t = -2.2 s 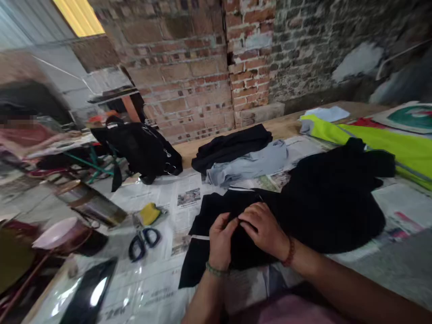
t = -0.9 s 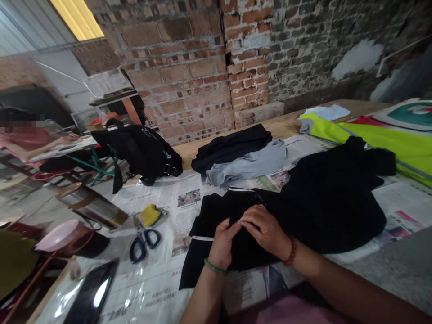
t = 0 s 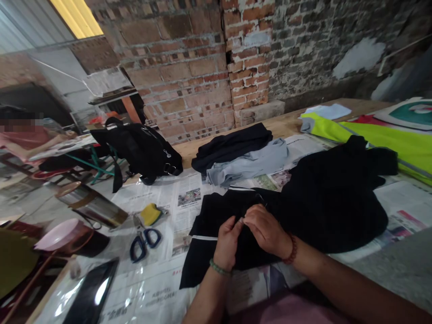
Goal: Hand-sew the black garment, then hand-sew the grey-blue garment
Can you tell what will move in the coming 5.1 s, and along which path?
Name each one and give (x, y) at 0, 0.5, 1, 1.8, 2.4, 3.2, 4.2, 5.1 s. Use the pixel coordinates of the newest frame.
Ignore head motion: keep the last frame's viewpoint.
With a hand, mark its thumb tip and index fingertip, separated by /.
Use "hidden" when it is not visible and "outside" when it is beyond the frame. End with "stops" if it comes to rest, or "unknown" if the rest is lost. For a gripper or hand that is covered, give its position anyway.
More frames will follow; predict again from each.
black garment with white stripes: (292, 216) (291, 213) (292, 215) (288, 217) (284, 218) (291, 208) (288, 217) (290, 203)
sewing needle with thread: (242, 220) (243, 214) (244, 221) (248, 197) (254, 159) (245, 211) (240, 224) (239, 213)
right hand: (250, 223)/(243, 226) (248, 215)/(244, 217) (251, 220)/(246, 224) (250, 195)/(247, 193) (260, 159)/(258, 158) (250, 211)/(246, 214) (241, 227)/(242, 234) (250, 203)/(247, 207)

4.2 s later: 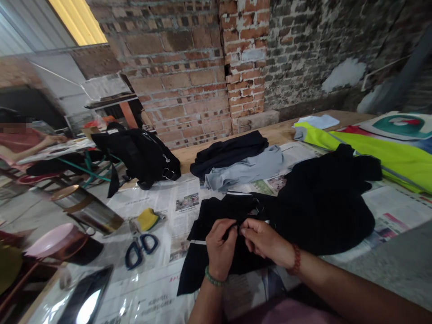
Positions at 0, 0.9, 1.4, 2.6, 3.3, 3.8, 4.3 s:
black garment with white stripes: (285, 219) (286, 205) (287, 214) (287, 215) (284, 225) (285, 224) (285, 228)
sewing needle with thread: (239, 227) (238, 216) (241, 215) (244, 209) (252, 179) (253, 168) (265, 191)
left hand: (235, 227)/(239, 223) (235, 227)/(238, 223) (241, 225)/(238, 222) (245, 226)/(241, 231) (243, 227)/(240, 231) (244, 227)/(242, 228) (247, 230)/(247, 219)
right hand: (241, 229)/(241, 237) (249, 205)/(246, 209) (240, 213)/(241, 215) (243, 207)/(247, 209) (254, 178)/(256, 180) (254, 169)/(256, 171) (265, 193)/(266, 198)

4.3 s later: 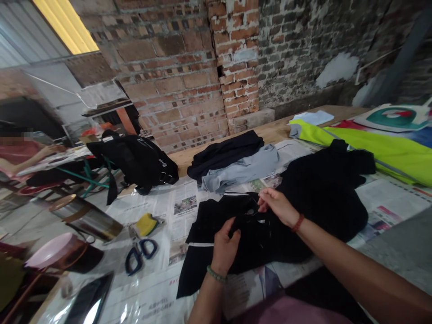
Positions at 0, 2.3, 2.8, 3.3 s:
black garment with white stripes: (279, 228) hidden hidden (276, 209)

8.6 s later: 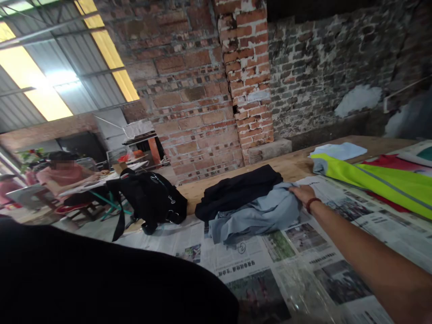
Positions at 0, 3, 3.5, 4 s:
grey-blue garment: (257, 216) (223, 253) outside (273, 323)
right hand: (289, 187)/(292, 190) (272, 120)/(252, 136) unknown

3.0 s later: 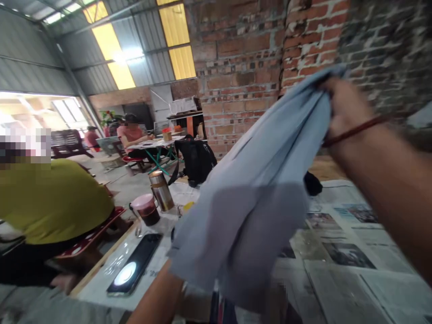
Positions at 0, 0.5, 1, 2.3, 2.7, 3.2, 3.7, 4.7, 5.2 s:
grey-blue garment: (260, 193) (284, 248) (288, 237) (301, 235) stops
sewing needle with thread: hidden hidden hidden outside (353, 218) (323, 242) (363, 216) outside outside

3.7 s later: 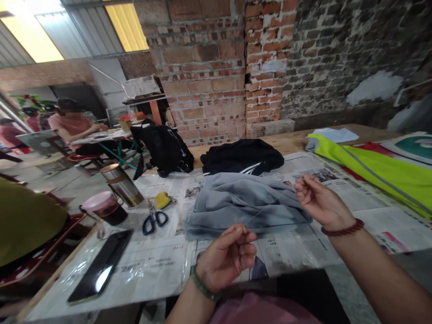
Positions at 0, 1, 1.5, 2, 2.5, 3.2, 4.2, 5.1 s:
sewing needle with thread: (298, 178) (363, 188) (374, 191) (366, 196) (293, 215) (245, 249) (275, 214) (261, 261)
left hand: (243, 231)/(245, 233) (235, 224)/(238, 225) (237, 231)/(237, 231) (232, 241)/(230, 241) (233, 243)/(234, 243) (241, 248)/(240, 250) (236, 248)/(235, 248) (260, 255)/(258, 257)

